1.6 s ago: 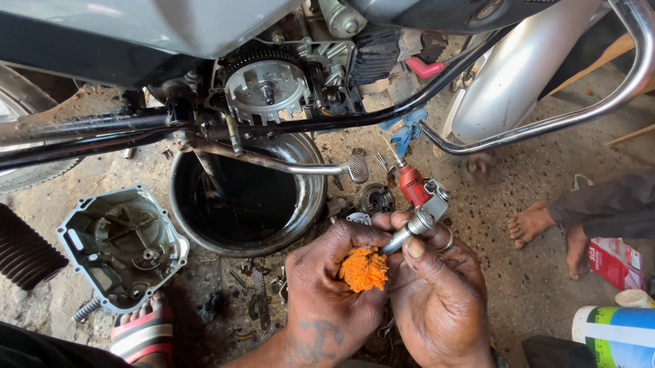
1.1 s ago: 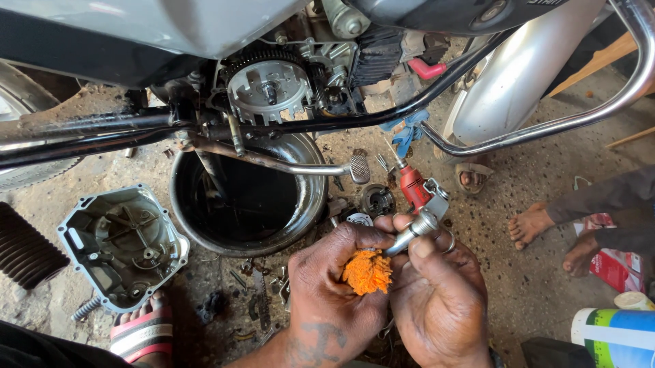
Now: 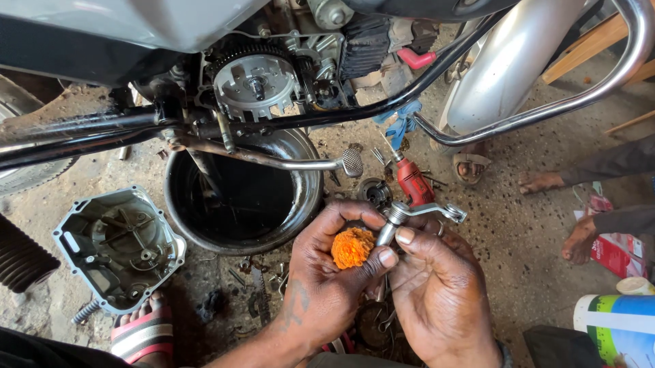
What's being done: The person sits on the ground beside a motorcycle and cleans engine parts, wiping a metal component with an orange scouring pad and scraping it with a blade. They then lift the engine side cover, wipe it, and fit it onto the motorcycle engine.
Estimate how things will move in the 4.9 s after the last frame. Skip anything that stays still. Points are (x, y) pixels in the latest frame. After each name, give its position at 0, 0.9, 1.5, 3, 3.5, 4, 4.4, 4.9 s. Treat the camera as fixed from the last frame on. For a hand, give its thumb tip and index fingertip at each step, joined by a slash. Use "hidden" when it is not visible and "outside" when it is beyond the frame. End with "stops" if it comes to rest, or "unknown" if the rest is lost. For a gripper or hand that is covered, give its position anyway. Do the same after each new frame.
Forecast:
metal clutch lever shaft with spring: (397, 216) (410, 208) (418, 221) hidden hidden hidden (232, 114) (186, 87)
orange scouring pad: (352, 247) (363, 229) (368, 238) hidden hidden (265, 206) (204, 190) (118, 140)
left hand: (396, 254)/(382, 225) (399, 248)/(387, 222) (405, 255)/(395, 232) unknown
right hand: (409, 235)/(408, 226) (428, 222)/(416, 212) (436, 235)/(424, 232) unknown

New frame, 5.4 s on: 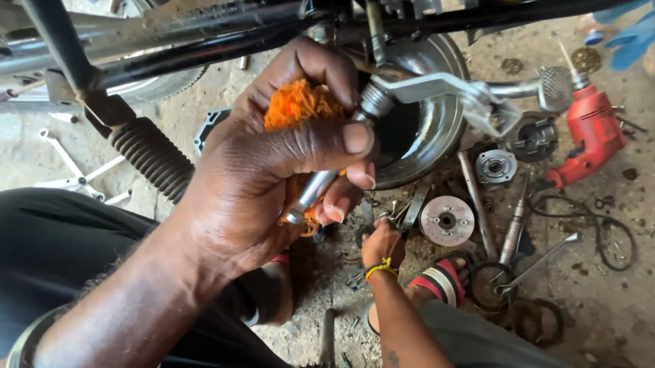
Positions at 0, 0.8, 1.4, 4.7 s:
metal clutch lever shaft with spring: (372, 104) (441, 168) (476, 215) (444, 196)
orange scouring pad: (299, 118) (387, 173) (416, 217) (381, 209)
pointed steel scraping blade: hidden (556, 185) (505, 217) hidden
left hand: (354, 138)/(339, 97) (430, 181)/(423, 161) (450, 244)/(448, 219) (430, 228)/(410, 205)
right hand: (364, 234)/(376, 228) (532, 278)/(549, 243) (520, 293)/(549, 263) unknown

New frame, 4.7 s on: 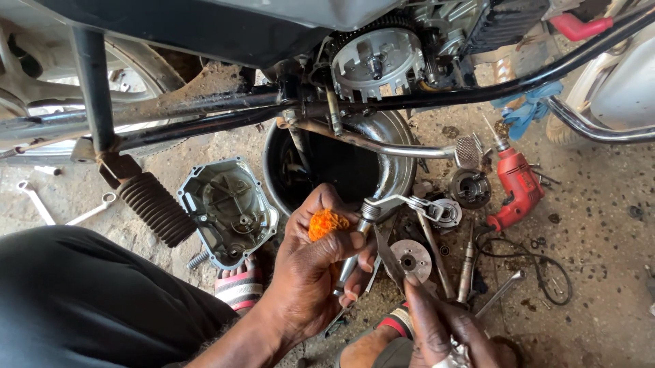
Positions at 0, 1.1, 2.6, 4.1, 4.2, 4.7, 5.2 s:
metal clutch lever shaft with spring: (368, 216) (376, 224) (392, 230) (383, 224) (380, 221) (382, 229) (372, 218)
orange scouring pad: (327, 225) (332, 232) (347, 251) (343, 254) (341, 251) (340, 255) (334, 248)
pointed steel scraping blade: hidden (378, 264) (391, 279) (376, 262) (376, 260) (404, 266) (370, 255)
left hand: (360, 238)/(347, 222) (362, 246)/(351, 227) (393, 263)/(363, 250) (381, 244)/(370, 238) (379, 241)/(365, 237) (379, 249)/(362, 246) (368, 237)/(353, 237)

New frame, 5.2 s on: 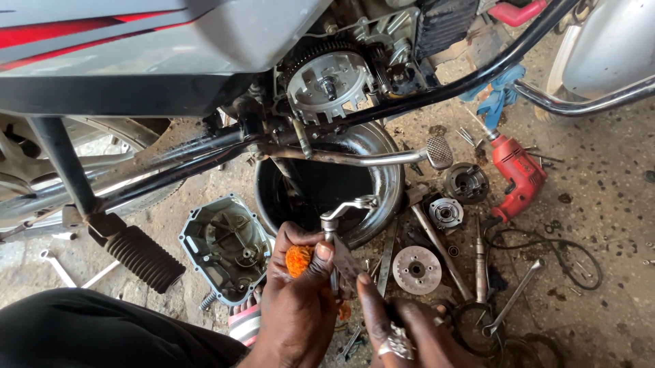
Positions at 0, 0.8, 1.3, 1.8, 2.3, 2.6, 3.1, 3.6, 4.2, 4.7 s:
metal clutch lever shaft with spring: (330, 227) (335, 235) (345, 236) (345, 236) (342, 235) (355, 242) (376, 264) (376, 266) (400, 314) (398, 318)
orange scouring pad: (299, 261) (299, 260) (306, 264) (305, 266) (303, 265) (311, 265) (332, 281) (336, 283) (363, 318) (367, 321)
pointed steel scraping blade: (348, 262) (357, 266) (359, 271) (360, 273) (374, 270) (407, 262) (418, 275) (412, 278) (434, 304) (424, 308)
left hand: (329, 245)/(316, 247) (329, 246)/(322, 251) (337, 250)/(327, 255) (339, 253)/(330, 256) (339, 254)/(328, 254) (350, 262)/(342, 249) (376, 291)/(360, 270) (379, 292)/(361, 271) (394, 342)/(387, 313) (397, 347)/(389, 317)
right hand: (384, 327)/(367, 285) (389, 313)/(387, 279) (397, 330)/(375, 296) (391, 321)/(386, 284) (413, 317)/(399, 282) (458, 310)/(445, 275) (489, 300)/(458, 265) (471, 298)/(447, 270) (486, 306)/(455, 286) (483, 315)/(444, 291)

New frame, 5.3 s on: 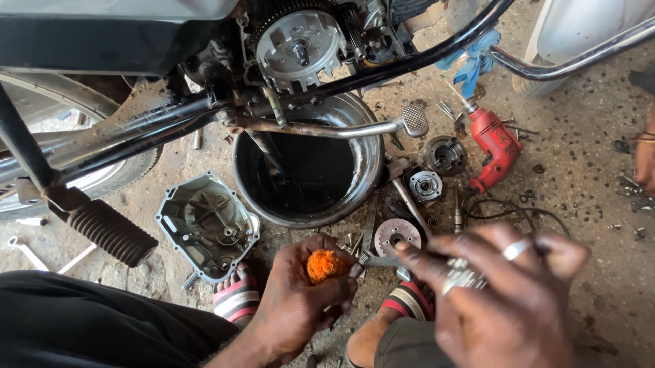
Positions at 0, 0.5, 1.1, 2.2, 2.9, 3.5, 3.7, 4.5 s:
metal clutch lever shaft with spring: (359, 266) (376, 288) (372, 270) (338, 230) (334, 227) (345, 230) stops
orange scouring pad: (324, 266) (336, 283) (326, 265) (300, 245) (297, 247) (306, 249) stops
pointed steel scraping blade: (384, 262) (411, 274) (438, 264) (346, 228) (345, 233) (354, 228) stops
left hand: (352, 286)/(351, 269) (358, 317)/(365, 288) (348, 297)/(358, 270) (326, 239)/(334, 233) (330, 241)/(330, 235) (340, 245)/(342, 237) (338, 246)/(340, 239) (336, 241)/(339, 235)
right hand: (440, 287)/(413, 256) (449, 268)/(429, 252) (475, 256)/(460, 235) (390, 266)/(385, 246) (381, 261)/(379, 259) (388, 265)/(385, 254) (388, 267)/(390, 258) (388, 271)/(387, 256)

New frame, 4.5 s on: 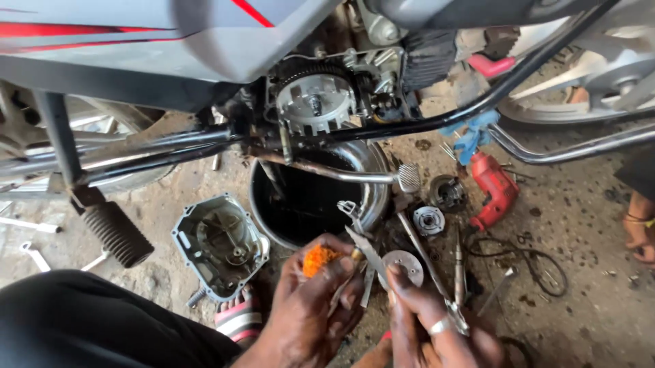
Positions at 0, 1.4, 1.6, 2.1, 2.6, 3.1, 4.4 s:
metal clutch lever shaft with spring: (358, 250) (356, 253) (356, 251) (352, 251) (351, 254) (355, 255) (339, 254)
pointed steel scraping blade: (367, 250) (362, 245) (363, 247) (360, 248) (358, 249) (371, 249) (339, 243)
left hand: (349, 258)/(352, 253) (344, 257)/(349, 255) (346, 257)/(351, 256) (345, 260)/(348, 258) (342, 257)/(346, 254) (337, 262)/(345, 255) (337, 264)/(335, 262)
right hand: (395, 289)/(395, 276) (390, 280)/(391, 269) (392, 282)/(396, 273) (389, 285)/(391, 274) (388, 287)/(386, 276) (413, 290)/(418, 269) (369, 282)/(371, 271)

